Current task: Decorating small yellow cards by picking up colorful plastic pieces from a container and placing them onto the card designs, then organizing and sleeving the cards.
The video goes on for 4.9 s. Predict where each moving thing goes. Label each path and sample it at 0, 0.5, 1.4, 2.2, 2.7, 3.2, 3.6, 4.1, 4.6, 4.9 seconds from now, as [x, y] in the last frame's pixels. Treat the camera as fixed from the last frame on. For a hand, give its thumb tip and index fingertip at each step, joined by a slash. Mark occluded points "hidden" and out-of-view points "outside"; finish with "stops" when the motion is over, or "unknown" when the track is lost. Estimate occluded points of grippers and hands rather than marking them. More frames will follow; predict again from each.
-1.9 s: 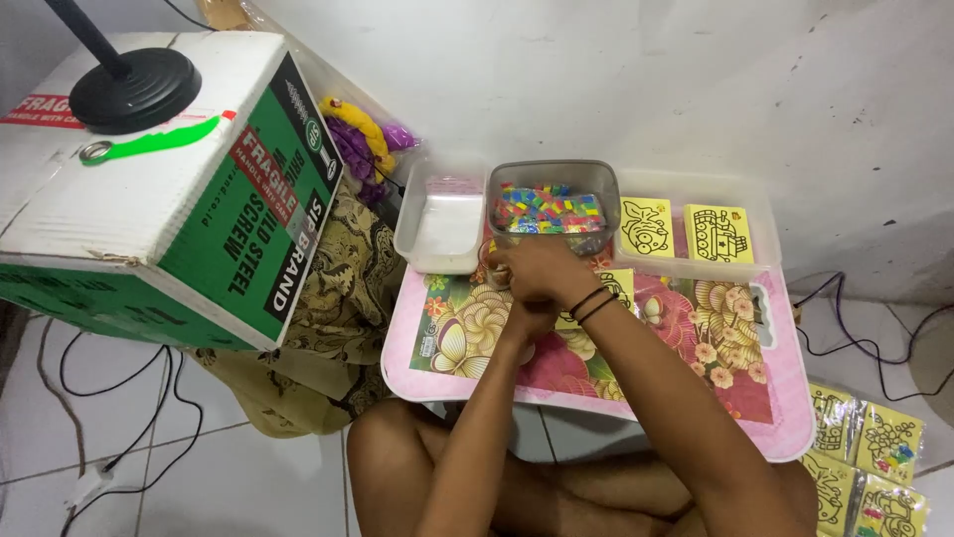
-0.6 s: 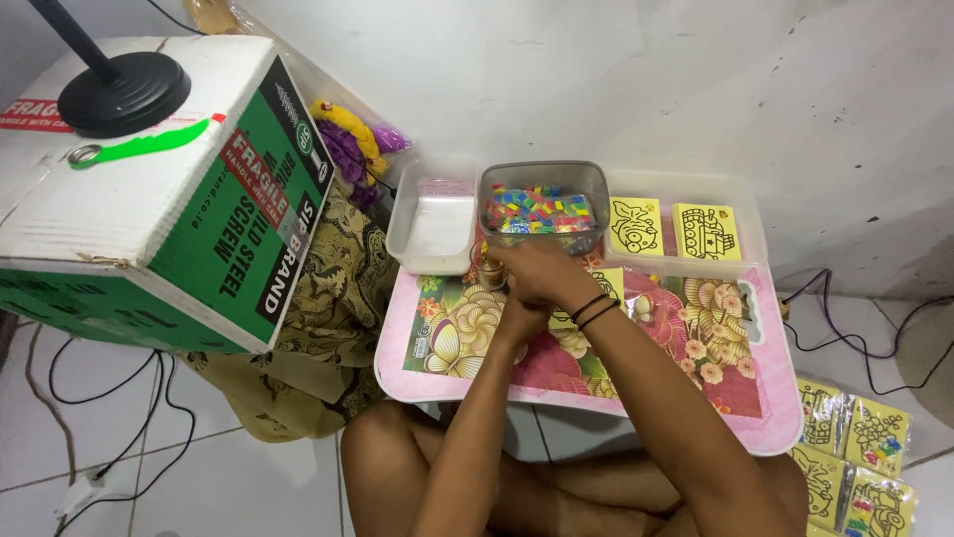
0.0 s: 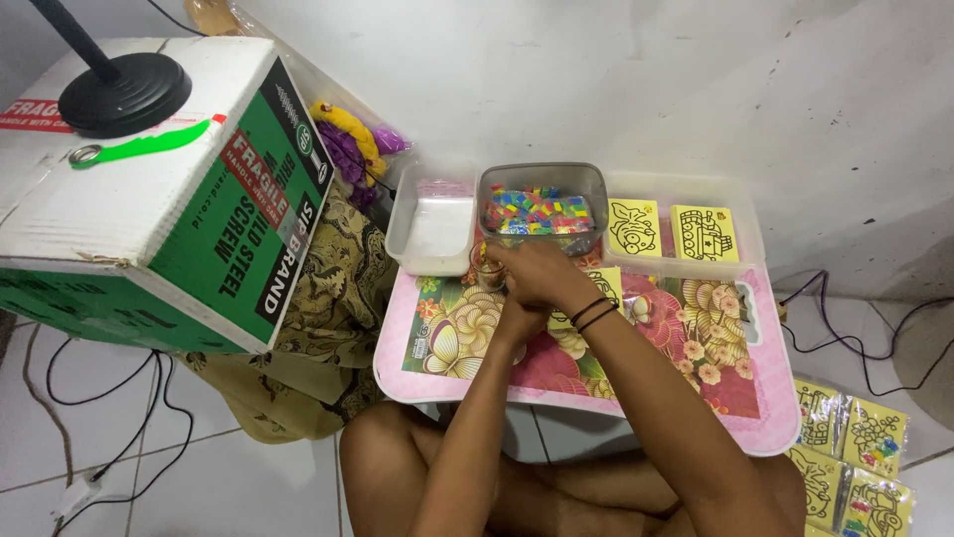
thin wooden stick: hidden hidden hidden hidden hidden hidden hidden [502, 259] [620, 260] [704, 289]
left hand: [548, 311]/[552, 295] [548, 307]/[553, 294] [481, 353]/[488, 340] [472, 360]/[480, 348] [472, 357]/[479, 347] [476, 358]/[482, 349] [554, 299]/[560, 291] [560, 296]/[566, 289] [572, 304]/[572, 295] [571, 303]/[571, 299]
right hand: [511, 280]/[488, 252] [511, 279]/[487, 248] [509, 277]/[493, 250] [510, 276]/[493, 247] [512, 277]/[493, 258] [511, 279]/[488, 246] [512, 278]/[497, 250] [506, 268]/[502, 261] [625, 257]/[631, 259] [704, 294]/[710, 292]

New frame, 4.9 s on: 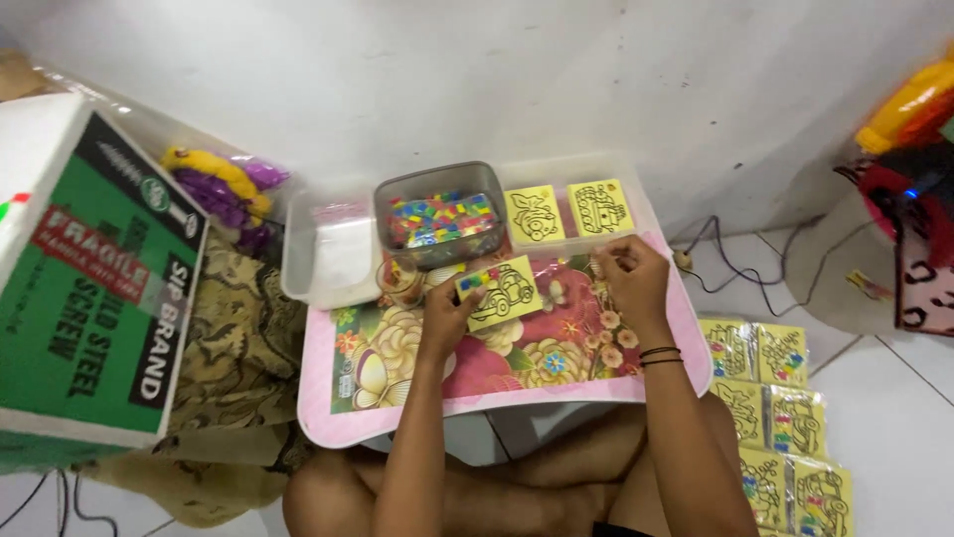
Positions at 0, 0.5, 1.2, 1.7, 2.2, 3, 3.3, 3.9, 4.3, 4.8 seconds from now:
thin wooden stick: [599, 252] [603, 263] [606, 262] [614, 263] [632, 264] [629, 267] hidden hidden hidden hidden
right hand: [600, 257]/[605, 254] [593, 266]/[599, 267] [592, 265]/[601, 266] [599, 267]/[608, 271] [614, 251]/[624, 262] [612, 256]/[620, 271] [606, 267]/[616, 274] stops

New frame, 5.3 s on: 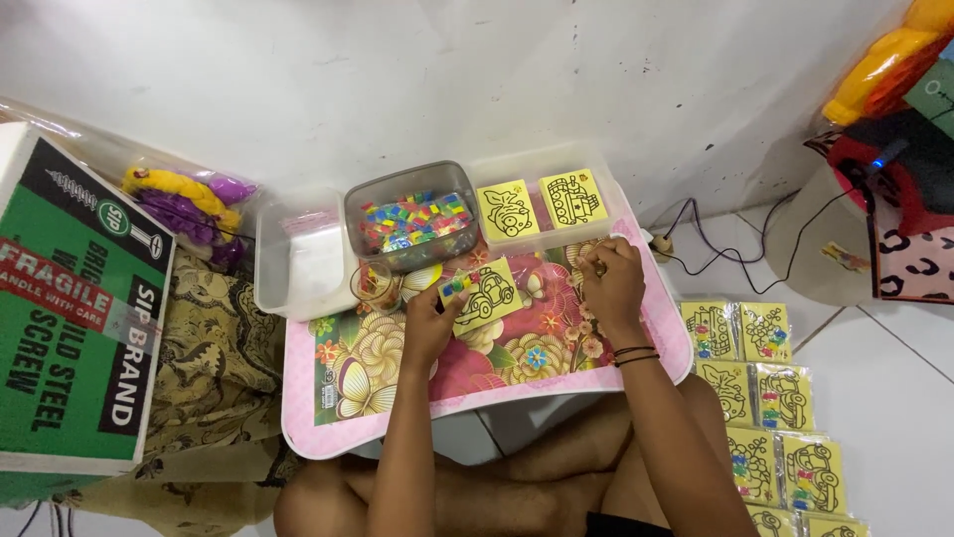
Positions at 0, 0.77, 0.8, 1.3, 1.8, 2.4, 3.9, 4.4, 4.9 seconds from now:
thin wooden stick: hidden hidden hidden [582, 255] [582, 254] [591, 252] [553, 262] hidden hidden
right hand: [578, 262]/[585, 268] [585, 255]/[591, 260] [587, 254]/[592, 259] [587, 257]/[582, 246] [576, 256]/[576, 251] [582, 249]/[587, 246] [543, 262]/[549, 252] [506, 294]/[509, 278] [507, 300]/[513, 290]

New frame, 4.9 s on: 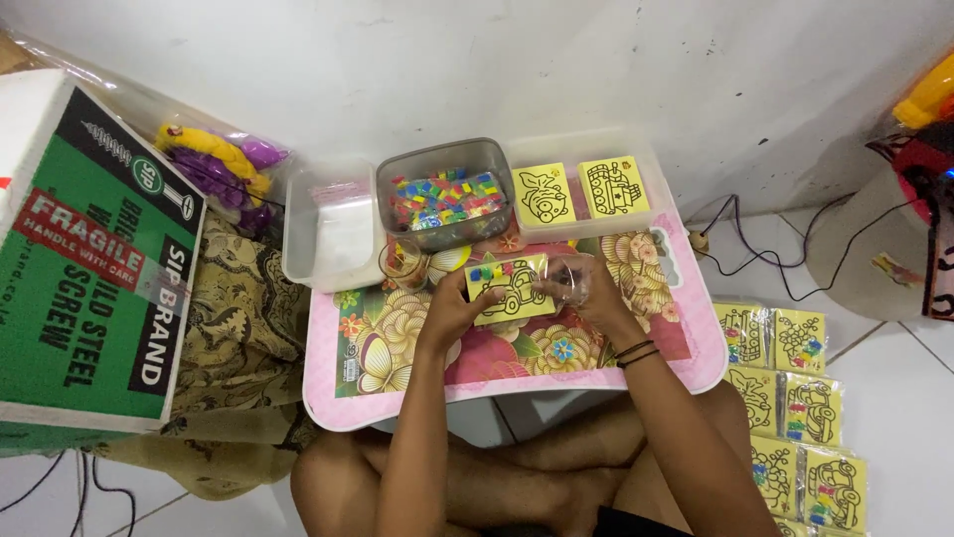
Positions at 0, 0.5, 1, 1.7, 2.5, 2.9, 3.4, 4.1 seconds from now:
yellow car card with colorful pieces in a clear sleeve: [510, 289] [507, 288] [506, 287] [506, 288] [506, 288] [508, 287] [502, 281] [492, 268]
left hand: [499, 295]/[498, 277] [498, 295]/[494, 275] [497, 295]/[493, 274] [498, 293]/[493, 273] [498, 294]/[493, 273] [500, 292]/[494, 272] [495, 287]/[488, 271] [481, 273]/[477, 263]
right hand: [537, 289]/[543, 280] [540, 277]/[543, 275] [544, 279]/[544, 279] [534, 287]/[525, 293] [538, 280]/[536, 301] [540, 278]/[525, 286] [570, 255]/[566, 269] [527, 300]/[517, 263]

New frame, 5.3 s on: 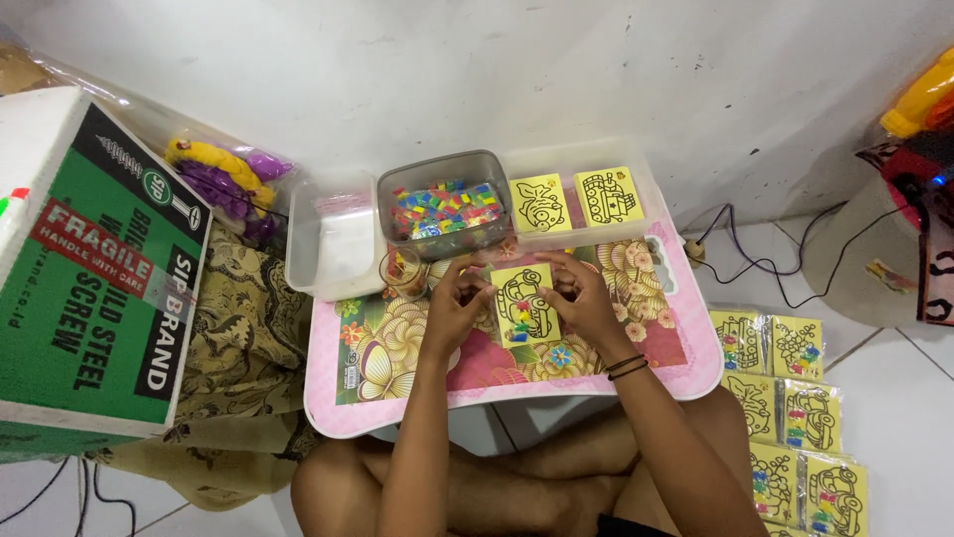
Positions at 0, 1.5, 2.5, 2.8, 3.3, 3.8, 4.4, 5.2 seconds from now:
yellow car card with colorful pieces in a clear sleeve: [525, 304] [523, 301] [816, 377] [852, 452] [836, 478] [805, 462] [825, 460] [829, 461]
left hand: [493, 291]/[483, 266] [483, 281]/[487, 282] [482, 283]/[484, 279] [478, 281]/[479, 281] stops
right hand: [540, 291]/[533, 255] [546, 277]/[547, 274] [869, 379]/[858, 372] [901, 467]/[895, 464] [890, 494]/[886, 495] [850, 466]/[833, 466] [792, 447]/[803, 441] [742, 454]/[757, 415]

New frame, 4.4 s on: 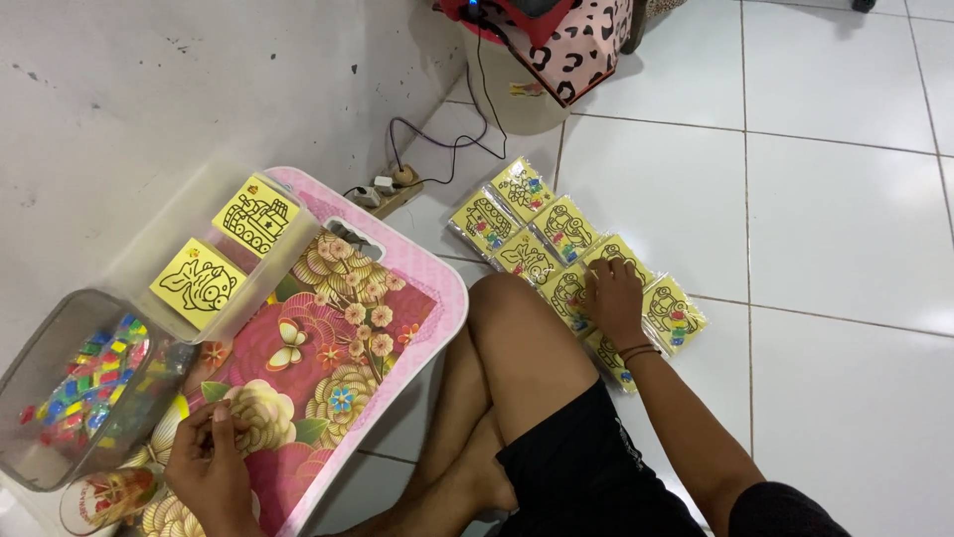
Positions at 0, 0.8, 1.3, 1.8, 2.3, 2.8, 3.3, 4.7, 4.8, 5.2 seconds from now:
left hand: [220, 412]/[222, 410] [223, 409]/[227, 407] [220, 409]/[223, 408] [219, 411]/[223, 408] [218, 410]/[222, 408] [222, 407]/[226, 405] [209, 427]/[218, 417] [11, 467]/outside [28, 477]/[39, 470] [94, 495]/[90, 494]
right hand: [591, 276]/[593, 266] [573, 307]/[559, 271] [567, 307]/[570, 258] [580, 307]/[573, 267] [580, 309]/[570, 269] [583, 284]/[582, 252] [382, 293]/[389, 289] [266, 366]/[303, 354] stops

